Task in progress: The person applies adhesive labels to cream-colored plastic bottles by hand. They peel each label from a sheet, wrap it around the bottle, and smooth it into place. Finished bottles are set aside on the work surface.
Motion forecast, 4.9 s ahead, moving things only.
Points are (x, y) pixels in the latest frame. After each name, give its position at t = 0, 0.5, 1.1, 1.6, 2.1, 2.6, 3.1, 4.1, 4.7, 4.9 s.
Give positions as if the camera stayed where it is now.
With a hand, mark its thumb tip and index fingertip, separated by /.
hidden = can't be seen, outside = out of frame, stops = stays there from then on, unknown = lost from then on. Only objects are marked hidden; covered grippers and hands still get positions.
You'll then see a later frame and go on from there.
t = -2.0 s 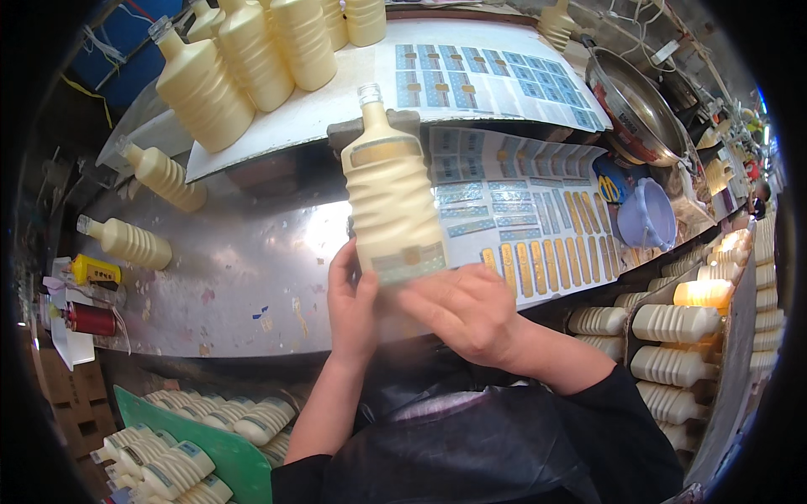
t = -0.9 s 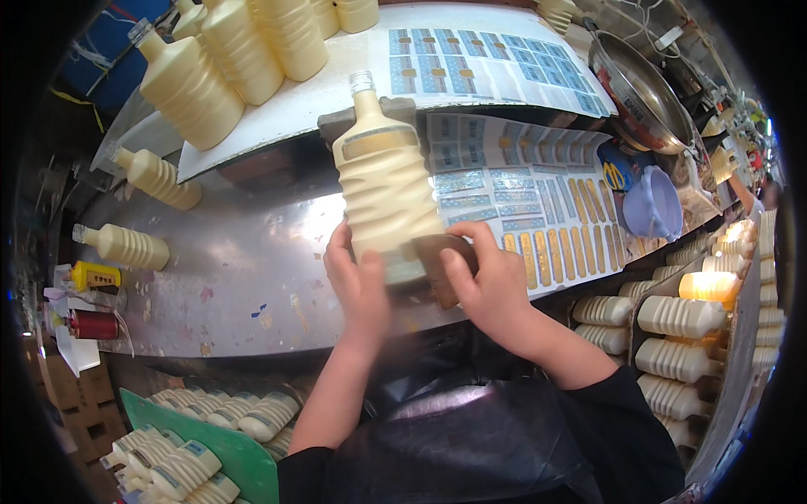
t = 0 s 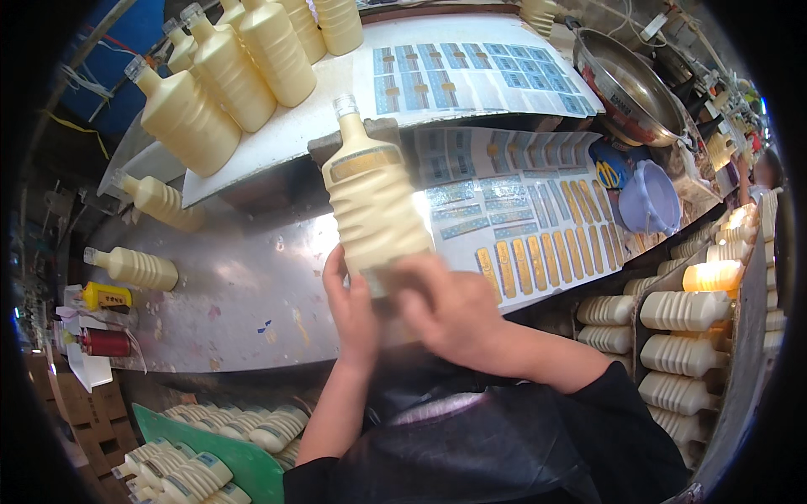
cream ribbed bottle: (376, 212) (383, 217) (383, 210) (423, 207) (346, 315) outside outside outside hidden hidden
brown flat scraper: (406, 287) (454, 278) (457, 263) (471, 261) (481, 292) (341, 244) (304, 191) (373, 219) (513, 236) (493, 232)
left hand: (358, 275)/(341, 246) (395, 290)/(352, 256) (410, 279)/(374, 242) (374, 132)/(375, 145) (296, 393)/(263, 374) outside outside unknown
right hand: (410, 291)/(407, 263) (462, 266)/(464, 245) (466, 265)/(461, 247) (432, 220)/(418, 186) (446, 249)/(424, 234) (273, 219)/(274, 232) (256, 182)/(261, 192) (332, 204)/(333, 215) (473, 207)/(467, 220) (458, 204)/(452, 219)

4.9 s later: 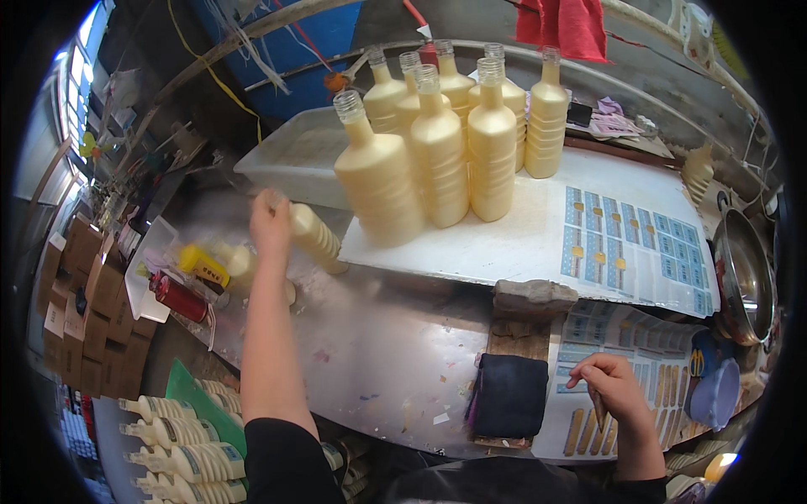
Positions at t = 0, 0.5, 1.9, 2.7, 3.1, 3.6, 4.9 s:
cream ribbed bottle: (313, 237) (349, 332) (494, 355) (486, 357) (497, 351) (503, 348) (516, 348)
brown flat scraper: (598, 403) (570, 434) (636, 371) (594, 427) (569, 437) (557, 450) (587, 461)
narrow blue-gray label strip: (575, 385) (575, 385) (575, 385) (575, 385) (575, 385) (572, 386) (563, 426)
left hand: (286, 201)/(271, 189) (332, 266)/(299, 255) (502, 386)/(473, 318) (498, 383)/(468, 323) (506, 380)/(479, 321) (510, 377)/(484, 321) (511, 377)/(491, 331)
right hand: (584, 370)/(573, 379) (551, 398)/(546, 386) (646, 334)/(647, 328) (596, 395)/(598, 388) (577, 408)/(581, 391) (567, 413)/(568, 394) (573, 419)/(570, 420)

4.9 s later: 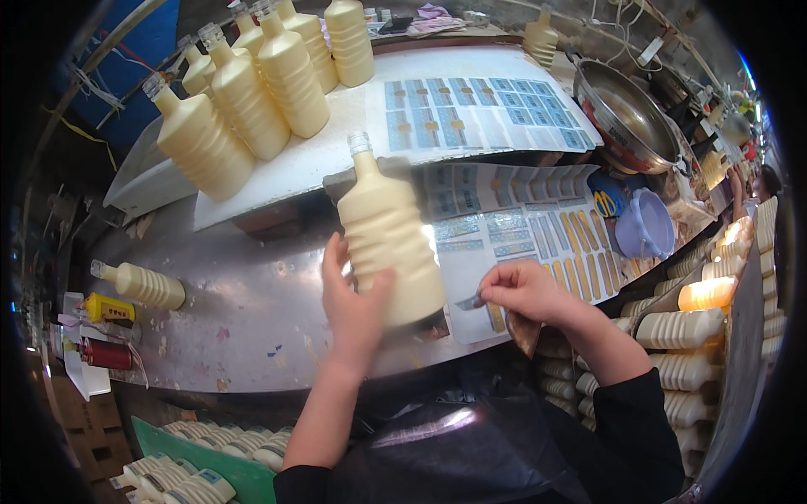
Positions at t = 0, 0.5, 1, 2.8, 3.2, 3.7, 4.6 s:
brown flat scraper: (523, 329) (460, 246) (506, 299) (464, 277) (446, 251) (451, 242) (449, 254)
narrow blue-gray label strip: (472, 301) (369, 207) (452, 244) (380, 228) (369, 220) (374, 220) (376, 223)
left hand: (385, 271)/(343, 234) (354, 256)/(321, 213) (369, 270)/(345, 226) (371, 228)/(368, 223) (354, 224)/(347, 222) (359, 208)/(343, 198) (362, 210)/(345, 200)
right hand: (482, 293)/(479, 295) (395, 193)/(390, 196) (482, 268)/(474, 260) (410, 229)/(401, 222) (398, 206)/(405, 212) (398, 205)/(408, 211) (405, 198)/(402, 198)

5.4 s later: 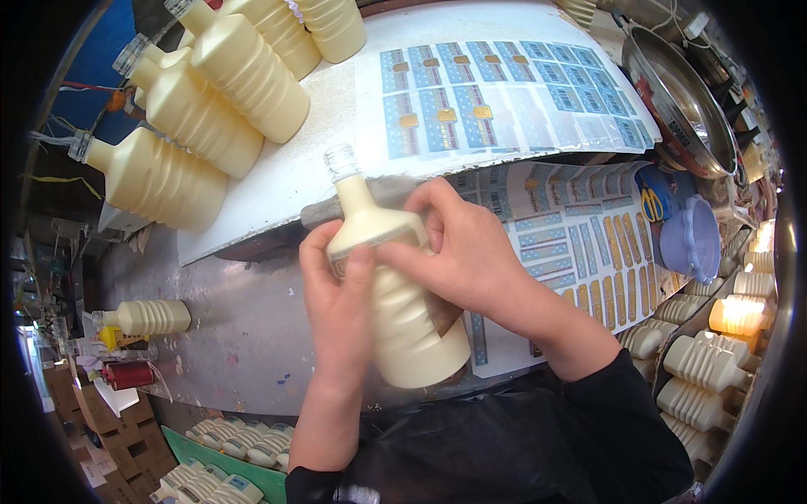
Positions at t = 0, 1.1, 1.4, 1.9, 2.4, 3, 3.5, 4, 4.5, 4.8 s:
brown flat scraper: (444, 310) (457, 303) (464, 299) (460, 301) (460, 300) (394, 203) (448, 203) (457, 307) stops
right hand: (397, 244)/(415, 217) (398, 239)/(408, 219) (408, 222)/(404, 211) (405, 233)/(405, 218) (410, 228)/(407, 219) (403, 212)/(408, 162) (447, 200)/(446, 166) (407, 252)/(417, 217) (404, 261)/(420, 220) (410, 260)/(416, 219)

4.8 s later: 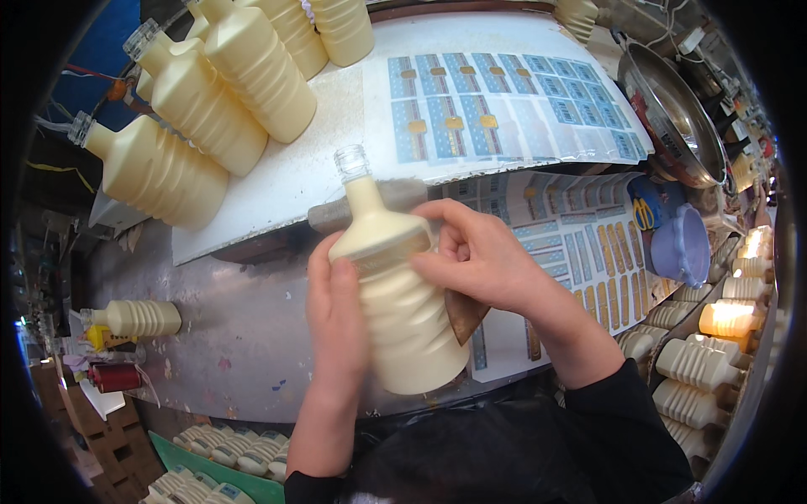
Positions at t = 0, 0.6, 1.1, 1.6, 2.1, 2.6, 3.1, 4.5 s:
brown flat scraper: (464, 314) (461, 313) (494, 297) (477, 362) (478, 306) (469, 309) (476, 301) (456, 312)
narrow blue-gray label strip: (385, 257) (388, 256) (410, 255) (379, 273) (383, 257) stops
left hand: (335, 256)/(351, 233) (354, 268)/(350, 230) (412, 293)/(348, 239) (361, 310)/(339, 239) (338, 255)/(353, 230) stops
right hand: (417, 263)/(420, 224) (413, 254)/(421, 218) (459, 232)/(434, 236) (449, 282)/(423, 239) (405, 248)/(408, 241) (400, 256)/(411, 250) (404, 246)/(410, 245) (401, 255)/(419, 216)

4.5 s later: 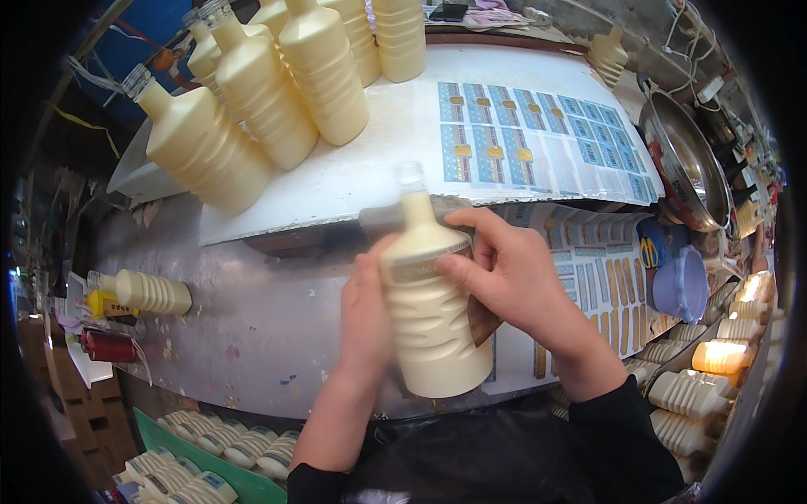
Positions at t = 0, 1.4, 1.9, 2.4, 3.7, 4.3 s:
brown flat scraper: (483, 320) (479, 325) (476, 325) (475, 324) hidden (463, 207)
narrow blue-gray label strip: (424, 265) (439, 263) (440, 260) (436, 264) hidden (440, 262)
left hand: (379, 253)/(397, 235) (416, 264)/(407, 243) (402, 248)/(403, 244) (393, 249)/(400, 245) (357, 262)/(397, 250) (405, 269)/(394, 254)
right hand: (441, 263)/(457, 231) (438, 271)/(459, 233) (435, 272)/(459, 232) (441, 271)/(455, 228) (403, 294)/(396, 274) (471, 193)/(470, 170)

